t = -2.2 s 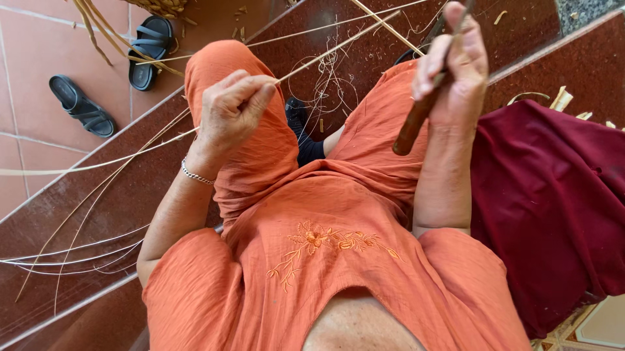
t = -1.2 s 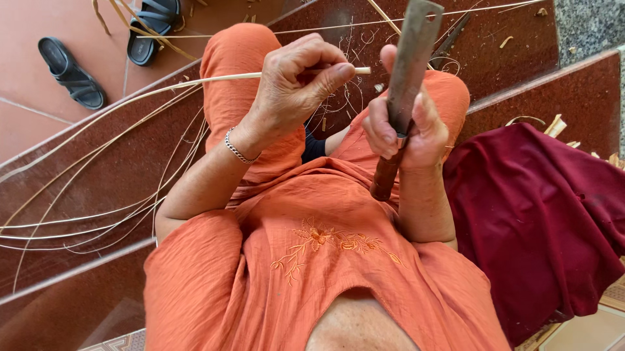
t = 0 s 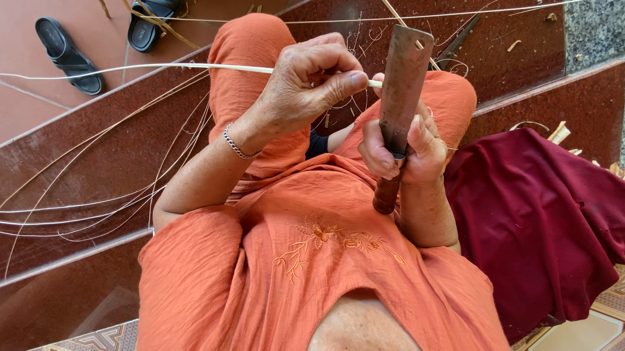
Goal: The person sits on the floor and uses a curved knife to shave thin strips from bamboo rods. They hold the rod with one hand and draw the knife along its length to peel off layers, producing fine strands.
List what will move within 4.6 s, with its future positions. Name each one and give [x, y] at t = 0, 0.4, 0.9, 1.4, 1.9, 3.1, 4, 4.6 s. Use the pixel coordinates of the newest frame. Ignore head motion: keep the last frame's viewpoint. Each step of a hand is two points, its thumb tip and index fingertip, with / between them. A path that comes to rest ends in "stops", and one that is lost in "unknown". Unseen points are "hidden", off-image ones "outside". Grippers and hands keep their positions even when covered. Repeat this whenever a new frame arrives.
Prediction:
knife with wooden handle: [398, 117] [397, 119] [396, 119] [392, 119] [392, 118] [389, 111] [393, 116] [396, 100]
long pale bamboo strip: [186, 65] [185, 68] [186, 66] [188, 66] [195, 74] [193, 89] [199, 75] [206, 89]
left hand: [365, 83]/[359, 82] [364, 84]/[358, 83] [365, 86]/[357, 86] [368, 89]/[359, 89] [368, 92]/[357, 89] [371, 92]/[360, 89] [361, 106]/[352, 104] [382, 103]/[377, 74]
right hand: [424, 118]/[377, 76] [426, 121]/[377, 85] [420, 123]/[376, 82] [414, 126]/[376, 82] [416, 121]/[373, 83] [417, 110]/[371, 84] [419, 116]/[368, 93] [426, 96]/[378, 93]

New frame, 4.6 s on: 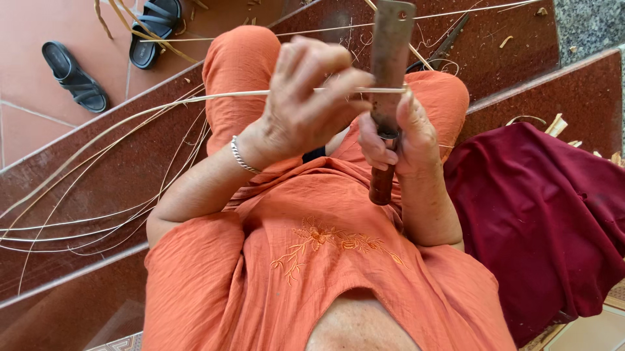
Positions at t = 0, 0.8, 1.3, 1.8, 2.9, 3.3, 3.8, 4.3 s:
knife with wooden handle: [387, 100] [385, 92] [391, 83] [421, 82] [390, 97] [390, 98] [399, 94] [392, 93]
long pale bamboo strip: [200, 98] [199, 119] [323, 80] [271, 108] [259, 111] [256, 101] [274, 95] [285, 94]
left hand: [372, 104]/[364, 75] [365, 85]/[353, 79] [298, 87]/[297, 78] [323, 97]/[331, 97] [360, 91]/[363, 85] [357, 90]/[352, 89] [346, 83]/[340, 87] [351, 86]/[343, 86]
right hand: [416, 95]/[368, 95] [414, 62]/[370, 79] [418, 52]/[378, 58] [461, 59]/[407, 51] [418, 82]/[365, 76] [416, 85]/[364, 79] [431, 77]/[377, 67] [419, 81]/[366, 77]

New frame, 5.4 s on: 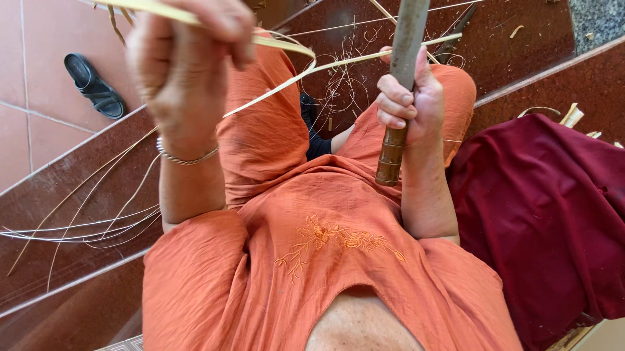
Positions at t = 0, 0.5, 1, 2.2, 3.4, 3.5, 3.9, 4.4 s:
knife with wooden handle: [402, 78] [422, 75] [351, 88] [416, 70] [359, 74] [368, 74] [361, 87] [359, 90]
long pale bamboo strip: [293, 80] [297, 72] [345, 53] [314, 51] [329, 55] [333, 50] [335, 62] [342, 67]
left hand: [188, 24]/[221, 29] [191, 31]/[229, 35] [376, 48]/[365, 5] [168, 37]/[189, 29] [330, 34]/[324, 17] [327, 49]/[322, 40] [335, 61]/[327, 62] [340, 66]/[329, 73]
right hand: [428, 50]/[388, 58] [460, 53]/[401, 38] [365, 62]/[343, 75] [449, 39]/[406, 37] [384, 50]/[340, 49] [394, 43]/[347, 44] [384, 57]/[338, 54] [381, 66]/[340, 65]

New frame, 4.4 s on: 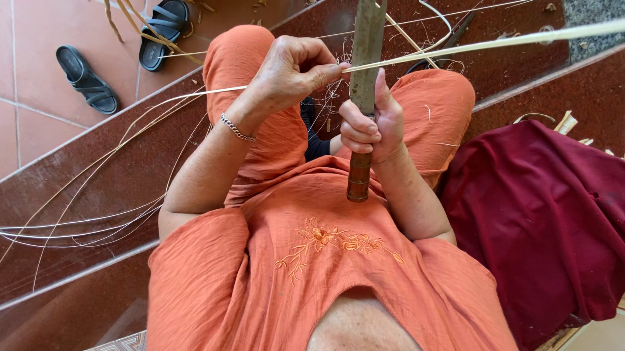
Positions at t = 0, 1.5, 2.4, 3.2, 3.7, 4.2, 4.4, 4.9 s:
knife with wooden handle: [363, 94] [368, 74] [431, 58] [389, 60] [473, 52] [351, 99] [368, 91] [396, 71]
long pale bamboo strip: [348, 70] [344, 48] [387, 38] [354, 51] [298, 62] [330, 85] [325, 96] [272, 118]
left hand: [346, 69]/[334, 75] [335, 34]/[343, 37] outside [365, 13]/outside [291, 72]/[295, 68] [329, 92]/[331, 88] [320, 100]/[324, 95] [263, 125]/[268, 123]
right hand: [386, 71]/[347, 68] [395, 51]/[360, 58] [462, 42]/[426, 34] [406, 69]/[373, 32] [510, 17]/[483, 11] [351, 101]/[349, 77] [371, 91]/[370, 69] [400, 61]/[397, 40]

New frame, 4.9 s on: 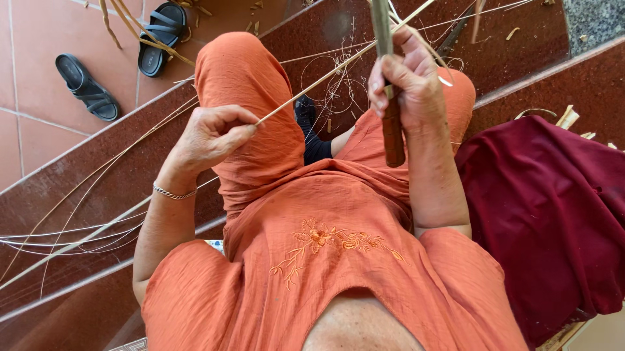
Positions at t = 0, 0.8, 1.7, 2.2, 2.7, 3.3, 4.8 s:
knife with wooden handle: [387, 66] [333, 90] [392, 58] [355, 69] [379, 60] [363, 72] [405, 58]
long pale bamboo strip: [264, 120] [312, 90] [275, 119] [303, 100] [293, 105] [303, 102] [315, 95]
left hand: [256, 127]/[261, 125] [307, 99]/[309, 90] [266, 127]/[274, 125] [300, 108]/[303, 102] [287, 113]/[294, 110] [293, 110]/[295, 106] [310, 102]/[307, 97]
right hand: [390, 56]/[386, 35] [332, 97]/[334, 76] [387, 50]/[391, 39] [350, 75]/[357, 61] [376, 63]/[383, 45] [361, 76]/[366, 61] [402, 55]/[406, 51]

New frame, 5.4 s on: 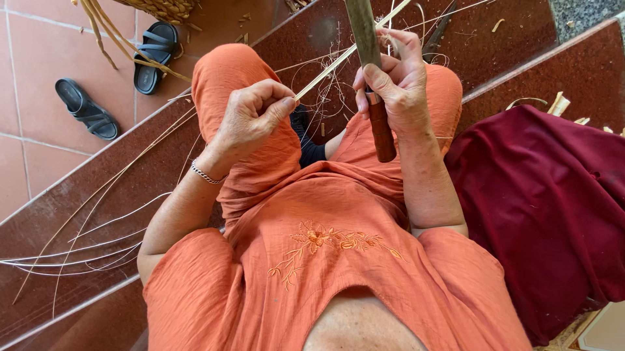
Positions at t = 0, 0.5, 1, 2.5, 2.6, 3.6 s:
knife with wooden handle: [370, 62] [383, 51] [379, 63] [338, 102] [349, 94] [384, 75]
long pale bamboo strip: [299, 96] [316, 93] [311, 85] [279, 109] [288, 109] [291, 113]
left hand: [293, 103]/[294, 101] [312, 99]/[310, 97] [303, 91]/[307, 91] [315, 85]/[309, 84] [316, 95]/[309, 81] [293, 117]/[294, 113]
right hand: [368, 66]/[378, 35] [380, 51]/[393, 19] [375, 74]/[400, 16] [340, 100]/[334, 62] [352, 88]/[347, 62] [384, 68]/[384, 56]

